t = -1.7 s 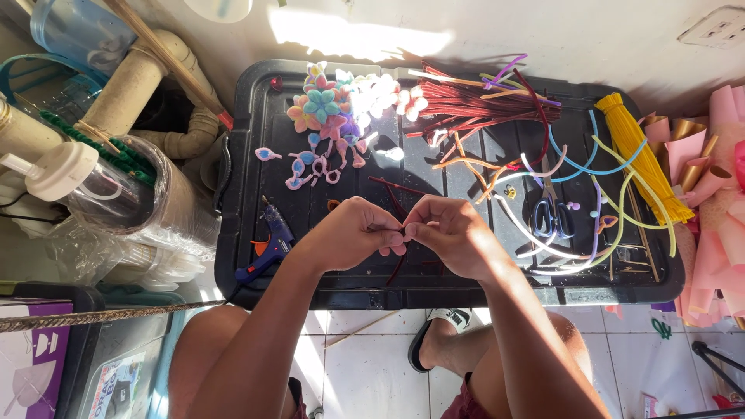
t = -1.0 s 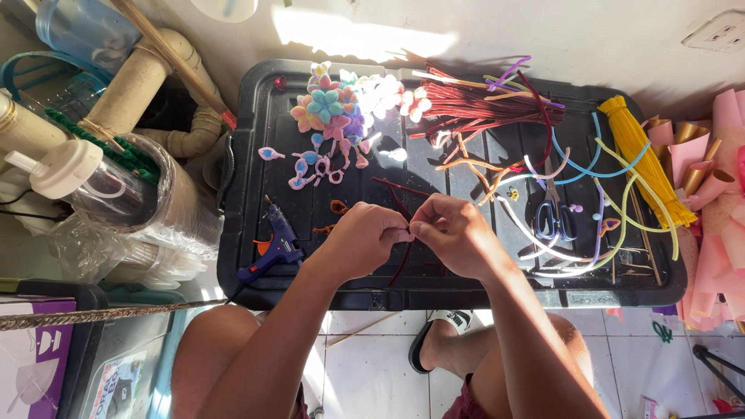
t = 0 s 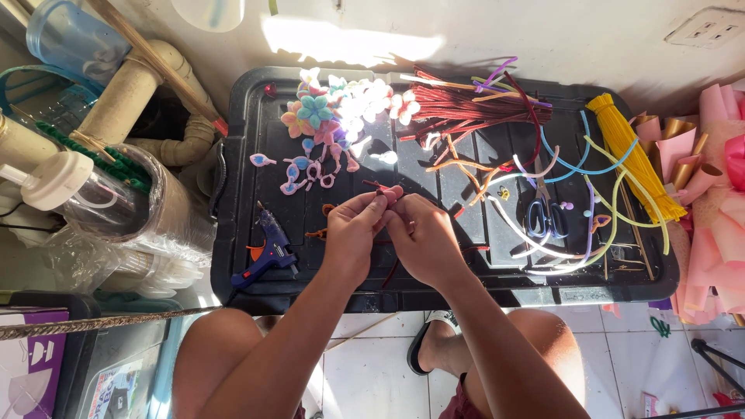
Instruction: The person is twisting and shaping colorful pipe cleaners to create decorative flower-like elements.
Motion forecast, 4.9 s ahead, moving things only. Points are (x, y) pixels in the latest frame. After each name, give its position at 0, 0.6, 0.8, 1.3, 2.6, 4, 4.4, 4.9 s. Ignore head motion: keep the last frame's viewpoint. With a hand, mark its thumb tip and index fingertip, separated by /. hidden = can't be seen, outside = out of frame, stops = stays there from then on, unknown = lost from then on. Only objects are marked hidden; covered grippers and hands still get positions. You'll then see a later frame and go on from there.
right hand: (390, 214)/(392, 223) (391, 216)/(388, 227) (397, 216)/(395, 227) (383, 215)/(385, 228) (398, 201)/(396, 201) (411, 226)/(404, 213) (392, 212)/(383, 217) (392, 209)/(386, 224)

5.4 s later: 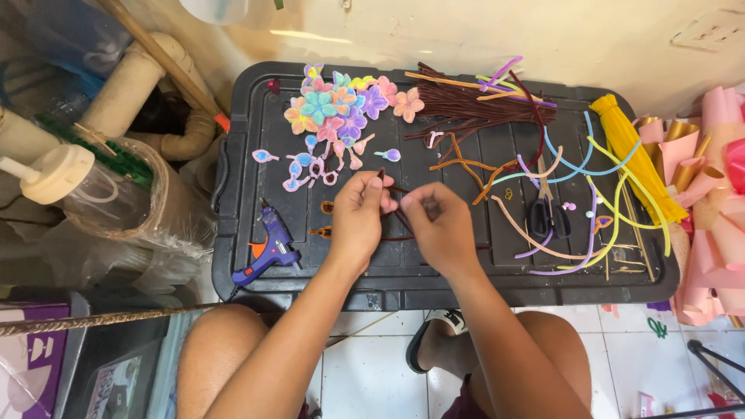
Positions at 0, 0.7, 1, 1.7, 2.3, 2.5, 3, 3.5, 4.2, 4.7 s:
dark maroon pipe cleaner piece: (391, 196) (403, 198) (402, 195) (402, 197) (411, 209) (410, 202) (391, 196) (387, 193) (400, 195) (404, 205)
left hand: (375, 181)/(392, 183) (392, 194)/(408, 208) (391, 199)/(400, 217) (390, 197)/(403, 210) (403, 208)/(411, 209) (405, 198)/(412, 202) (373, 177)/(389, 179) (375, 178)/(392, 179) (393, 188)/(403, 195) (394, 204)/(409, 211)
right hand: (409, 202)/(404, 203) (413, 201)/(408, 195) (408, 213)/(406, 207) (407, 201)/(402, 195) (416, 203)/(415, 211) (418, 193)/(414, 203) (396, 213)/(402, 202) (399, 211)/(398, 204) (414, 200)/(410, 199) (411, 205)/(410, 199)

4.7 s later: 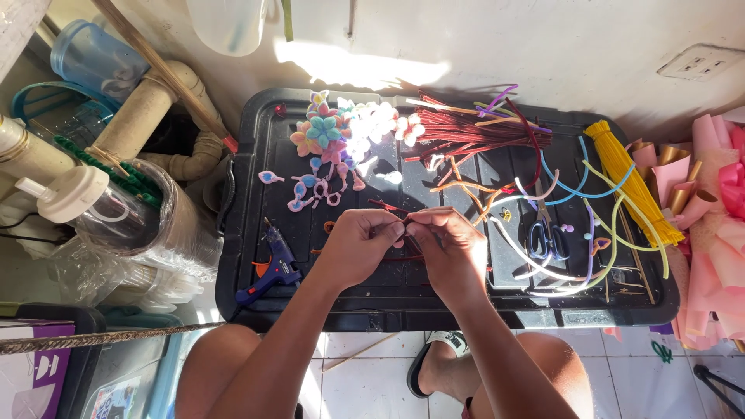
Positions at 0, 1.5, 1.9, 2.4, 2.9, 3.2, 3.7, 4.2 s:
dark maroon pipe cleaner piece: (405, 226) (411, 233) (396, 222) (391, 224) (392, 223) (386, 211) (396, 224) (383, 224)
left hand: (395, 225)/(409, 231) (408, 239)/(414, 241) (396, 216)/(406, 212) (390, 215)/(400, 212) (389, 217)/(399, 214) (391, 210)/(395, 209) (403, 228)/(401, 222) (379, 225)/(377, 224)
right hand: (412, 226)/(411, 220) (416, 232)/(415, 236) (394, 237)/(401, 247) (394, 235)/(398, 249) (391, 232)/(398, 255) (392, 228)/(389, 248) (405, 219)/(399, 221) (404, 229)/(397, 235)

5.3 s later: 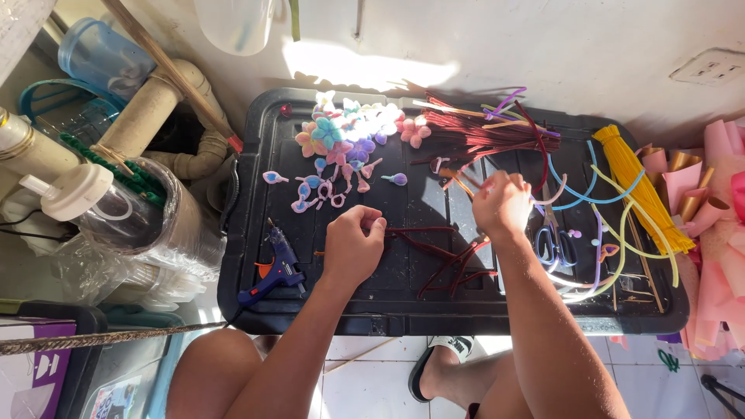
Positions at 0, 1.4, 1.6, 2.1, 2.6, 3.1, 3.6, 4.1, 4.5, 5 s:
orange-brown pipe cleaner piece: (466, 183) (406, 203) (402, 202) (400, 207) (402, 225) (408, 230) (393, 221) (383, 210) (379, 208) (376, 207)
left hand: (378, 220)/(381, 215) (397, 204)/(407, 209) (394, 204)/(404, 207) (389, 208)/(399, 212) (393, 221)/(400, 227) (401, 229)/(409, 232) (389, 205)/(396, 208) (379, 199)/(396, 202) (363, 193)/(383, 195) (366, 192)/(382, 189)
right hand: (486, 194)/(488, 192) (409, 207)/(414, 191) (408, 205)/(406, 196) (404, 208)/(402, 191) (407, 220)/(401, 224) (416, 227)/(414, 233) (404, 216)/(403, 209) (388, 223)/(382, 235) (388, 220)/(392, 222) (382, 219)/(386, 231)

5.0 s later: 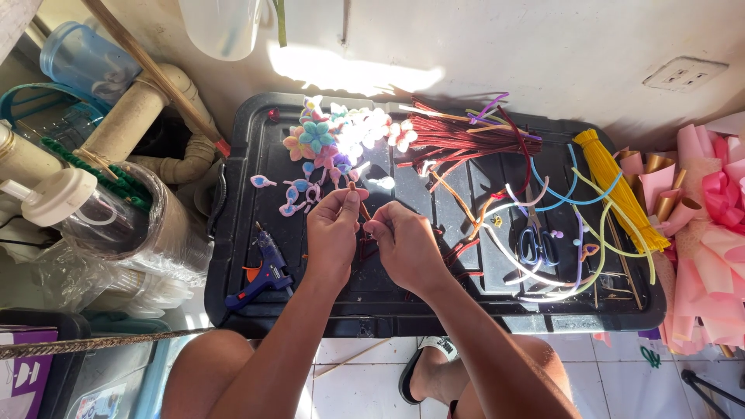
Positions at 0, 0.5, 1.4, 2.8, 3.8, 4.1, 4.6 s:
dark maroon pipe cleaner piece: (365, 239) (361, 236) (356, 233) (382, 228) (350, 210) (373, 220) (383, 212)
orange-brown pipe cleaner piece: (363, 208) (373, 198) (417, 210) (396, 220) (353, 199) (381, 218) (383, 206)
left hand: (353, 194)/(369, 191) (376, 201)/(374, 197) (354, 252)/(364, 255) (393, 225)/(396, 219) (352, 201)/(357, 203) (374, 224)/(378, 222) (378, 205)/(381, 210)
right hand: (369, 221)/(374, 233) (371, 221)/(371, 226) (425, 205)/(419, 208) (406, 221)/(401, 223) (369, 227)/(369, 224) (398, 192)/(392, 186) (397, 205)/(391, 206)

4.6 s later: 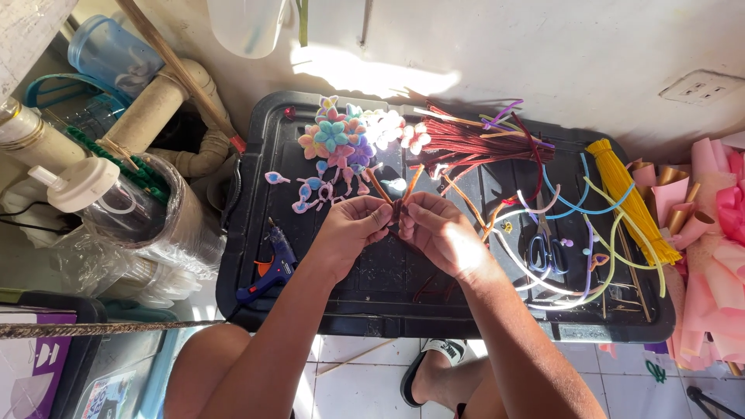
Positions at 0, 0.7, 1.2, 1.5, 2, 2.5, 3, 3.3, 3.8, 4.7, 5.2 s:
dark maroon pipe cleaner piece: (396, 212) (394, 208) (396, 203) (395, 203) (395, 203) (400, 203) (389, 200) (383, 205) (399, 218) (422, 248) hidden
orange-brown pipe cleaner piece: (396, 206) (393, 204) (395, 201) (393, 201) (392, 200) (398, 200) (388, 197) (379, 199) (398, 209) (426, 236) (435, 225)
left hand: (391, 205)/(393, 210) (391, 208)/(387, 207) (388, 206)/(390, 203) (388, 205)/(389, 202) (391, 208)/(387, 200) (398, 212)/(393, 202) (389, 205)/(385, 203) (384, 199)/(403, 195) (402, 214)/(415, 223) (420, 254)/(409, 281) (418, 237)/(424, 269)
right hand: (410, 206)/(403, 207) (395, 214)/(389, 211) (402, 208)/(398, 207) (400, 209)/(395, 209) (399, 209)/(395, 209) (404, 211)/(401, 210) (392, 220)/(395, 207) (387, 213)/(383, 207) (422, 238)/(423, 223) (426, 243)/(408, 237) (424, 221)/(409, 225)

